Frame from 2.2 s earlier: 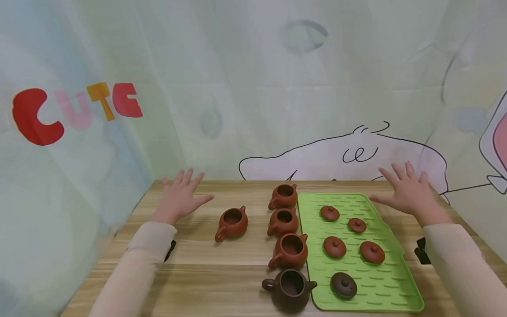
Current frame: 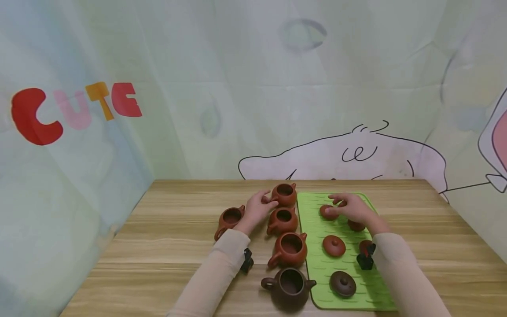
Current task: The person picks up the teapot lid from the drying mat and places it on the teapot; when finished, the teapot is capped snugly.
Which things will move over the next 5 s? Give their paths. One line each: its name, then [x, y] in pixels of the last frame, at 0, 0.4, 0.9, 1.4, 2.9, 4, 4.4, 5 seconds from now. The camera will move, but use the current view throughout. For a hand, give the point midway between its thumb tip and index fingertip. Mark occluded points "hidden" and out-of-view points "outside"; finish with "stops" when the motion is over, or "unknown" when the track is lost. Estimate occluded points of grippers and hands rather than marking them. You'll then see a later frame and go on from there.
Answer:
red clay teapot lid: [328, 212] [328, 212] [328, 212] [328, 212] [287, 186] [284, 189] stops
right hand: [316, 202] [315, 206] [317, 208] [317, 208] [277, 183] [274, 186] [273, 186] [288, 184]

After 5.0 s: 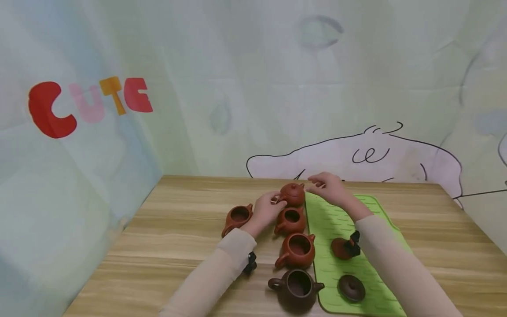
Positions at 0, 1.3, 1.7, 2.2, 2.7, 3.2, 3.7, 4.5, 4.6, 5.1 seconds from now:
red clay teapot lid: [342, 248] [342, 248] [342, 248] [342, 248] [342, 247] [342, 248] [334, 235] [303, 238] [301, 240] [299, 242]
left hand: [274, 196] [267, 228] [273, 248] [275, 253] stops
right hand: [297, 184] [332, 233] [330, 241] [329, 244] [329, 244] [328, 245] [322, 232] [292, 235] [289, 236] [287, 239]

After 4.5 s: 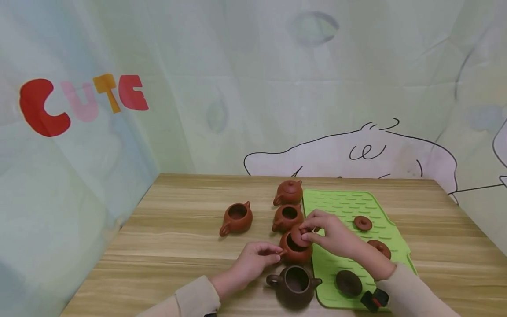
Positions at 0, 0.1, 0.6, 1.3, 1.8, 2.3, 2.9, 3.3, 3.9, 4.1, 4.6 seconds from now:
left hand: [273, 253] [272, 253] [273, 253] [273, 253] [273, 254] [267, 235] [265, 218] [267, 219] stops
right hand: [290, 232] [287, 234] [285, 236] [284, 237] [284, 237] [297, 223] [331, 206] [344, 206] [349, 214] [348, 218] [349, 220]

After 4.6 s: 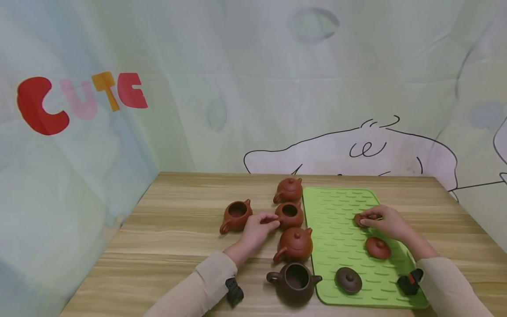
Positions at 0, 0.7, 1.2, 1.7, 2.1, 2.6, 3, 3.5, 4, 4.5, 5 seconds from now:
small red clay teapot lid: [363, 220] [358, 213] [338, 201] [310, 197] [296, 200] [290, 207] stops
left hand: [270, 219] [270, 219] [270, 220] [270, 220] [270, 219] [270, 220] [270, 220] [270, 220] [270, 219] [265, 219] [233, 207]
right hand: [349, 218] [345, 211] [326, 199] [299, 196] [285, 199] [278, 204] [278, 206] [278, 208] [278, 208] [287, 206] [327, 211]

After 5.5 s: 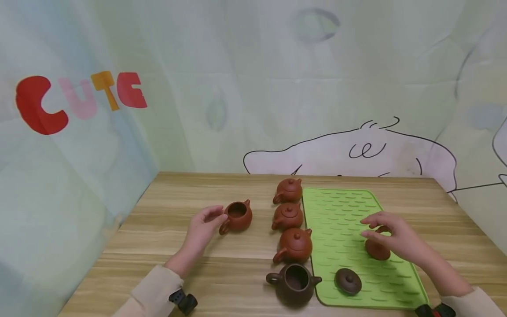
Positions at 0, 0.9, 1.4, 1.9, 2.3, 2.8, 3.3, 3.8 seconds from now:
red clay teapot lid: [377, 249] [377, 249] [378, 249] [378, 250] [378, 249] [362, 236] [337, 219] [304, 203]
left hand: [217, 210] [217, 218] [218, 222] stops
right hand: [350, 227] [364, 240] [364, 245] [365, 246] [365, 246] [349, 233] [325, 217] [293, 201]

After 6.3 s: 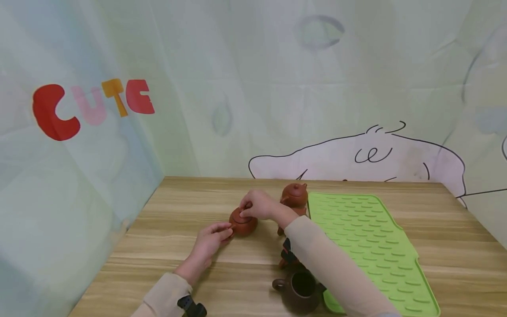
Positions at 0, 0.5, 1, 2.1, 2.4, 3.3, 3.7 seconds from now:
left hand: [223, 227] [223, 227] [221, 221] [269, 264] [272, 274] [274, 280] [274, 280]
right hand: [232, 212] [232, 212] [239, 198] [337, 255] [345, 271] [346, 285] [343, 283]

